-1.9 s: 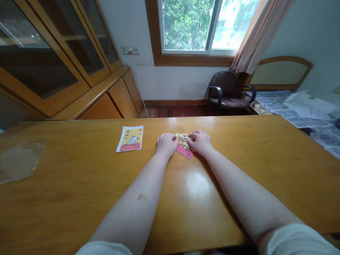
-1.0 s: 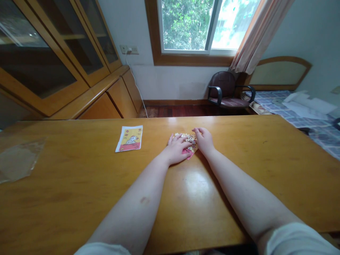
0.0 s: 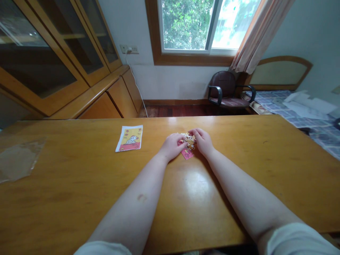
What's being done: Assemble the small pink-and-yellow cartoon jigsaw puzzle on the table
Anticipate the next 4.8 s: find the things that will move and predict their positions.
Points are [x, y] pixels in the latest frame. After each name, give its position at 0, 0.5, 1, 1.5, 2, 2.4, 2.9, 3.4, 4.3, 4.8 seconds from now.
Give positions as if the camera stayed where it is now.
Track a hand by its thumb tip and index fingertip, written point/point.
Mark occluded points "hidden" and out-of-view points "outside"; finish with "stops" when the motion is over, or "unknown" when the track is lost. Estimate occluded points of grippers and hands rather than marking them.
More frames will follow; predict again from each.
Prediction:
left hand: [187, 144]/[187, 142] [182, 136]/[183, 137] [182, 139]/[183, 136] [183, 140]/[183, 139] [183, 145]/[185, 140] [178, 142]/[181, 139] [183, 145]/[180, 143] [180, 138]/[182, 138] [176, 135]/[178, 137] [177, 135]/[178, 137]
right hand: [192, 131]/[189, 134] [185, 137]/[184, 136] [186, 137]/[184, 136] [186, 137]/[184, 136] [190, 133]/[187, 132] [190, 134]/[187, 133] [190, 135]/[187, 133] [184, 140]/[184, 140] [183, 147]/[184, 148] [180, 150]/[182, 148]

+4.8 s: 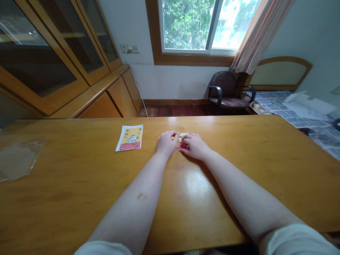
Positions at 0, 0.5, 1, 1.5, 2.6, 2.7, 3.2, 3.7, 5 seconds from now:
left hand: [177, 135]/[178, 136] [177, 135]/[179, 136] [183, 139]/[185, 137] stops
right hand: [180, 150]/[182, 148] [182, 146]/[182, 147] [187, 136]/[186, 139] [184, 138]/[184, 138] [185, 137]/[187, 137] [185, 137]/[187, 137] [184, 137]/[187, 137] [183, 139]/[185, 136] [185, 136]/[187, 133]

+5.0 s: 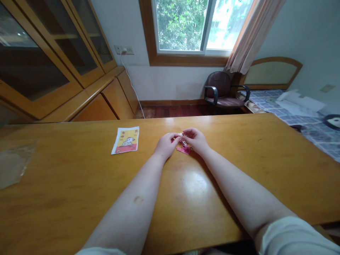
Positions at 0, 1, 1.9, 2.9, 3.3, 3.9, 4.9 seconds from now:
left hand: [178, 138]/[180, 137] [179, 150]/[181, 149] [187, 155]/[187, 148] [190, 158]/[191, 153] [187, 151]/[189, 151] [178, 136]/[179, 133] [190, 157]/[189, 152]
right hand: [182, 137]/[184, 133] [189, 132]/[188, 132] [189, 132]/[187, 132] [189, 132]/[187, 132] [189, 132]/[187, 132] [182, 138]/[182, 138] [188, 135]/[189, 138]

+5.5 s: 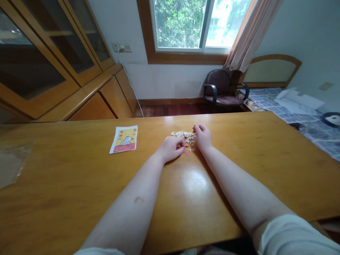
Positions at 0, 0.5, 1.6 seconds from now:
left hand: [183, 148]/[183, 149] [180, 140]/[180, 144] [179, 141]/[178, 132]
right hand: [195, 125]/[193, 130] [187, 131]/[187, 135] [189, 126]/[181, 129]

